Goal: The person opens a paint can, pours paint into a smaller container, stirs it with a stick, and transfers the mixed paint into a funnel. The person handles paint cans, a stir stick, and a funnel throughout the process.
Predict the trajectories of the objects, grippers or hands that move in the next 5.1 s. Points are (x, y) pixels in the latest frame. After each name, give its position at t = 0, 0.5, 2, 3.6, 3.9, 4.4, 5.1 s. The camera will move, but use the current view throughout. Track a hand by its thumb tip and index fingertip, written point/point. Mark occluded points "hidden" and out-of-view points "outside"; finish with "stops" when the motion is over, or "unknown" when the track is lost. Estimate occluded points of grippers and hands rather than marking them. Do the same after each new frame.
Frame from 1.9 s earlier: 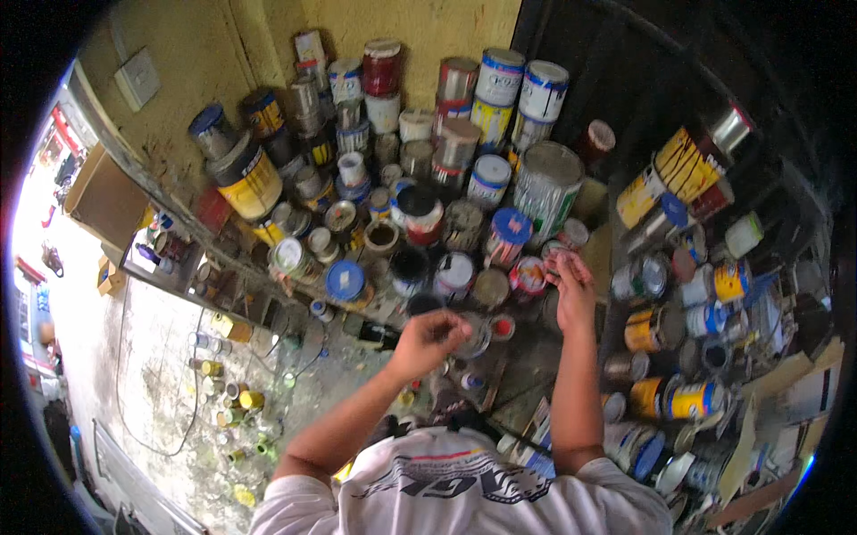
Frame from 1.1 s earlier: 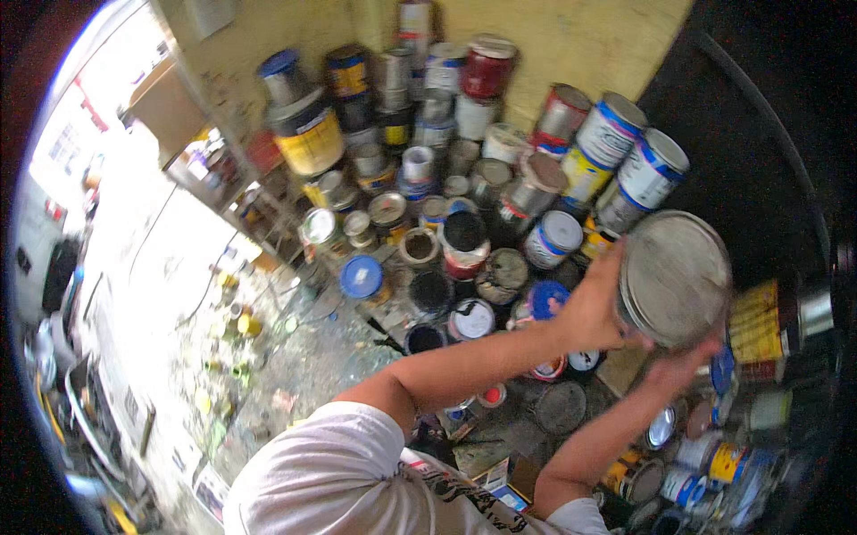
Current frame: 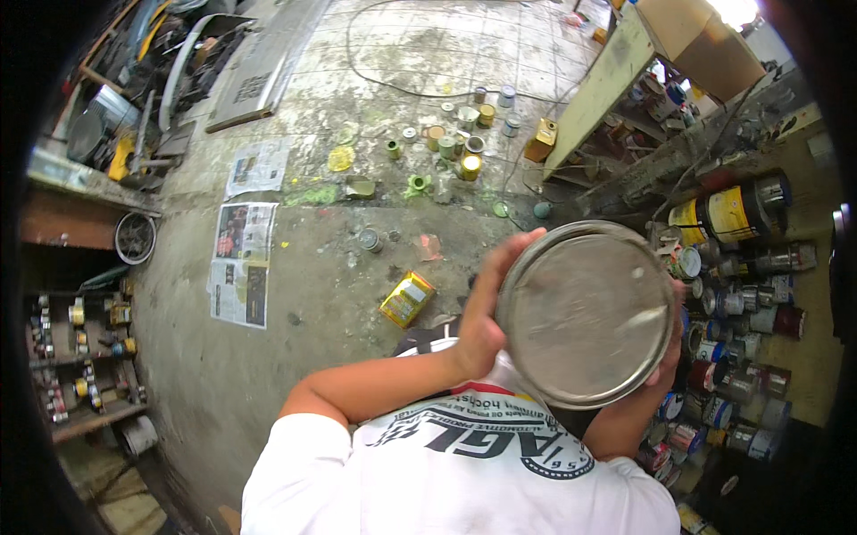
large silver paint can with green label: (578, 321) (532, 103) outside outside outside outside outside
round metal paint can lid: (588, 314) (534, 57) outside outside stops
left hand: (500, 360)/(521, 246) (507, 79)/(516, 70) outside outside outside outside outside
right hand: (652, 393)/(647, 275) (529, 74)/(505, 83) outside outside outside outside outside

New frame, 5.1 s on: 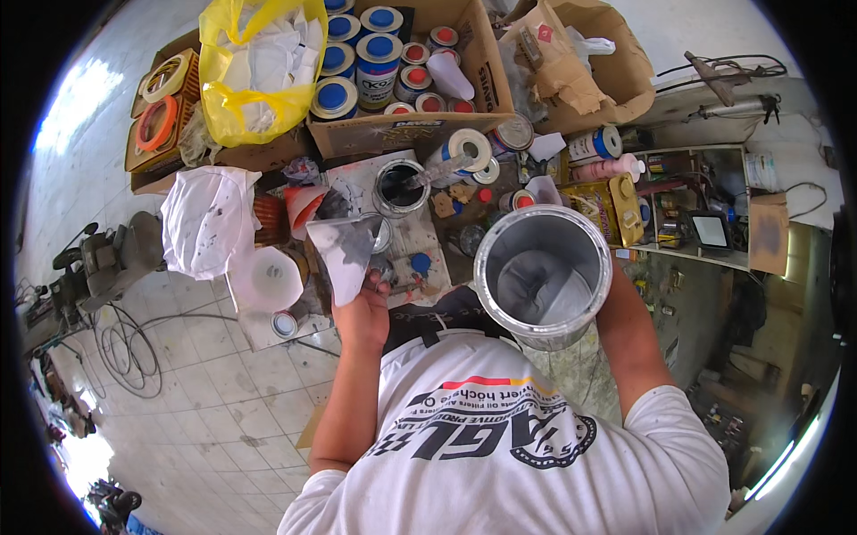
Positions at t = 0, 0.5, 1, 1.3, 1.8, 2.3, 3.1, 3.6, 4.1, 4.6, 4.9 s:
large silver paint can with green label: (542, 278) (494, 259) (491, 274) (490, 275) (489, 282) (481, 269) (520, 270) (507, 276) (611, 296) (669, 216) (661, 218)
paint-stained paper strainer funnel: (343, 251) (343, 227) (333, 209) (343, 204) (341, 202) (332, 188) (402, 182) stops
left hand: (348, 265)/(349, 254) (342, 249)/(344, 242) (348, 251)/(351, 242) (350, 246)/(349, 237) (348, 246)/(346, 238) (335, 230)/(337, 224) (377, 228)/(362, 217) (435, 308)/(436, 254) (575, 251)/(575, 203) (673, 152)/(657, 128) (604, 153)/(581, 139)
right hand: (526, 245)/(517, 247) (492, 215)/(490, 222) (493, 238)/(487, 250) (483, 232)/(480, 246) (494, 239)/(490, 251) (489, 227)/(485, 241) (509, 228)/(497, 241) (525, 236)/(507, 246) (634, 275)/(606, 263) (681, 214)/(657, 193) (637, 237)/(626, 224)

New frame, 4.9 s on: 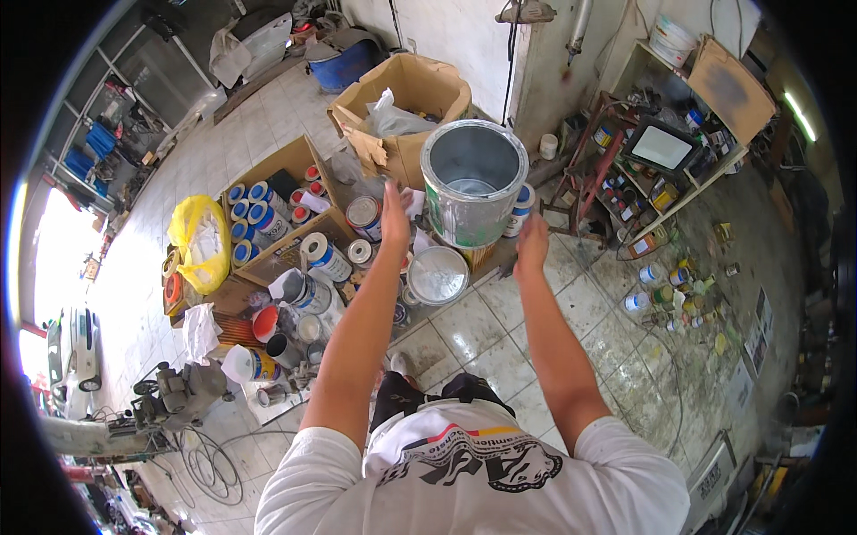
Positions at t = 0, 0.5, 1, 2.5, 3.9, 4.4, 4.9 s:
round metal paint can lid: (437, 274) (410, 270) (393, 272) (471, 145) (470, 155) stops
stained white rag: (201, 332) (201, 332) (201, 332) (201, 332) (204, 316) (255, 290) (289, 296)
left hand: (384, 184)/(394, 183) (415, 254)/(399, 255) (377, 267)/(373, 264) (439, 142)/(424, 121) (218, 338)/(209, 326) (309, 367)/(299, 345) (306, 381)/(297, 364)
right hand: (529, 219)/(518, 215) (445, 276)/(445, 288) (426, 273)/(436, 261) (503, 175)/(500, 164) (253, 316)/(251, 321) (261, 309)/(266, 295) (304, 291)/(297, 291)

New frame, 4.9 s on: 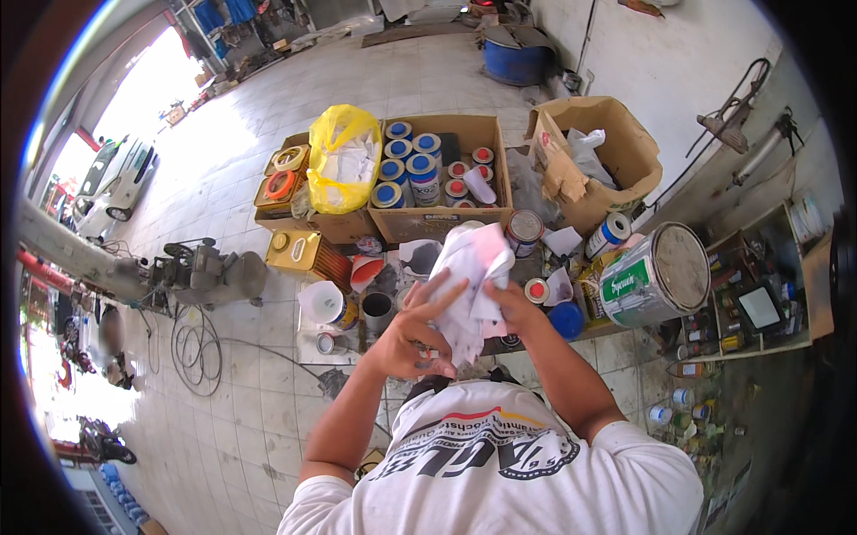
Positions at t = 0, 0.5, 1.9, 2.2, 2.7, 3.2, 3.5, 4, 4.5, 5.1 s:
paint-stained paper strainer funnel: (420, 258) (420, 258) (420, 258) (430, 258) (438, 255) (383, 256) (395, 255) stops
small open metal mixing can: (434, 274) (434, 274) (434, 274) (434, 274) (434, 274) (434, 274) (434, 274) (432, 268) (442, 289) (444, 312)
flat metal stir stick: hidden hidden (447, 246) (447, 246) (447, 246) (447, 246) (447, 246) (441, 253) (439, 267) (429, 299)
stained white rag: (470, 285) (445, 271) (300, 265) (311, 261) (295, 258) stops
left hand: (456, 382)/(449, 358) (440, 313)/(417, 264) (278, 263)/(266, 255) (303, 267)/(284, 256) (319, 273)/(313, 262) (376, 308)/(375, 301) (436, 321)/(420, 302) (446, 282)/(414, 253) (448, 311)/(430, 265) (443, 338)/(434, 284)
right hand: (482, 286)/(461, 277) (450, 278)/(434, 271) (448, 283)/(449, 291) (449, 265)/(450, 271) (462, 269)/(461, 273) (404, 260)/(402, 265) (445, 273)/(449, 274) (439, 270)/(451, 275) (445, 293)/(456, 292) (440, 312)/(453, 313)

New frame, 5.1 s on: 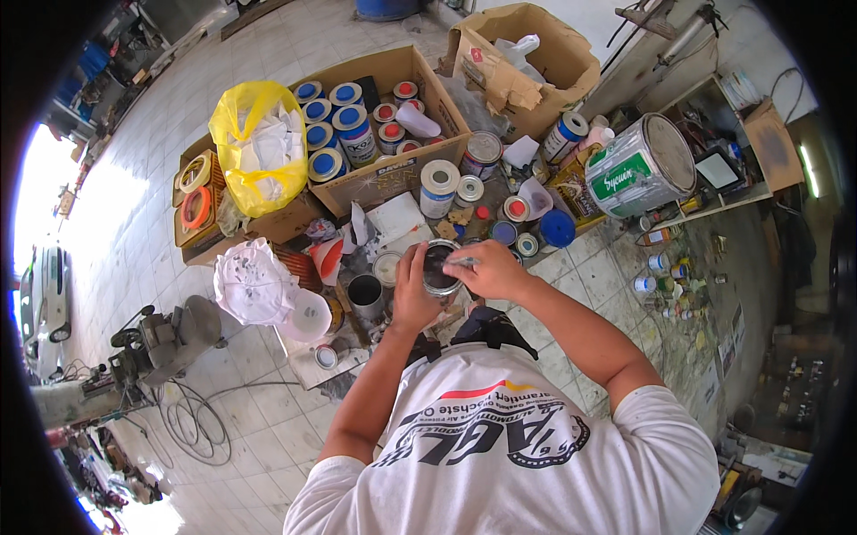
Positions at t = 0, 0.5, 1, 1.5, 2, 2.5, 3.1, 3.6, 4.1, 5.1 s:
small open metal mixing can: (441, 267) (447, 276) (451, 272) (457, 271) (454, 275) (457, 281) (457, 283) (456, 276) (452, 259) (496, 231)
flat metal stir stick: (461, 263) (467, 262) (482, 270) (494, 260) (488, 276) (486, 272) (488, 265) (490, 267) (500, 262) (569, 237)
left hand: (450, 295)/(421, 243) (454, 303)/(429, 251) (460, 301)/(435, 247) (464, 299)/(444, 245) (462, 305)/(445, 251) (464, 310)/(446, 256) (462, 310)/(447, 258) (459, 301)/(448, 250) (458, 282)/(436, 232) (506, 262)/(466, 195)
right hand: (446, 270)/(456, 264) (457, 271)/(472, 262) (468, 278)/(484, 273) (472, 268)/(480, 263) (474, 284)/(486, 274) (468, 280)/(474, 272) (470, 278)/(477, 273) (477, 273)/(480, 264) (517, 251)/(511, 263) (626, 236)/(613, 243)

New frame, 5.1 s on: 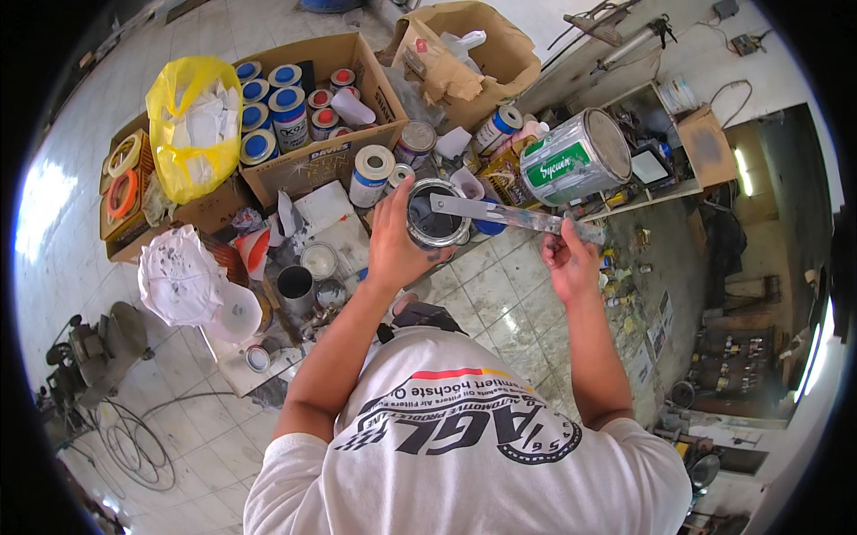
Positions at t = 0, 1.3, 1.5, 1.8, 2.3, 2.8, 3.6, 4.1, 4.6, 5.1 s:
large silver paint can with green label: (574, 159) (574, 159) (574, 159) (574, 159) (577, 167) (573, 155) (462, 216) (425, 236) (418, 236) (418, 232)
round metal paint can lid: (607, 144) (607, 144) (607, 144) (607, 144) (616, 145) (459, 207) hidden hidden hidden hidden
small open metal mixing can: (437, 215) (362, 231) (353, 234) stops
flat metal stir stick: (516, 218) (379, 203) (371, 204) stops
left hand: (447, 247)/(409, 176) (374, 250)/(346, 210) (370, 254)/(330, 214) (495, 204)/(479, 149) (609, 176)/(608, 114) (473, 238)/(442, 195) (500, 279)/(456, 234) (456, 287)/(433, 256) (446, 289)/(435, 259) (447, 284)/(434, 255)
right hand: (569, 220)/(555, 227) (404, 218)/(409, 192) (496, 214)/(507, 169) (632, 179)/(649, 161) (603, 193)/(628, 141) (582, 191)/(614, 163) (491, 258)/(499, 198) (415, 268)/(407, 209) (393, 263)/(376, 207) (402, 261)/(399, 204)

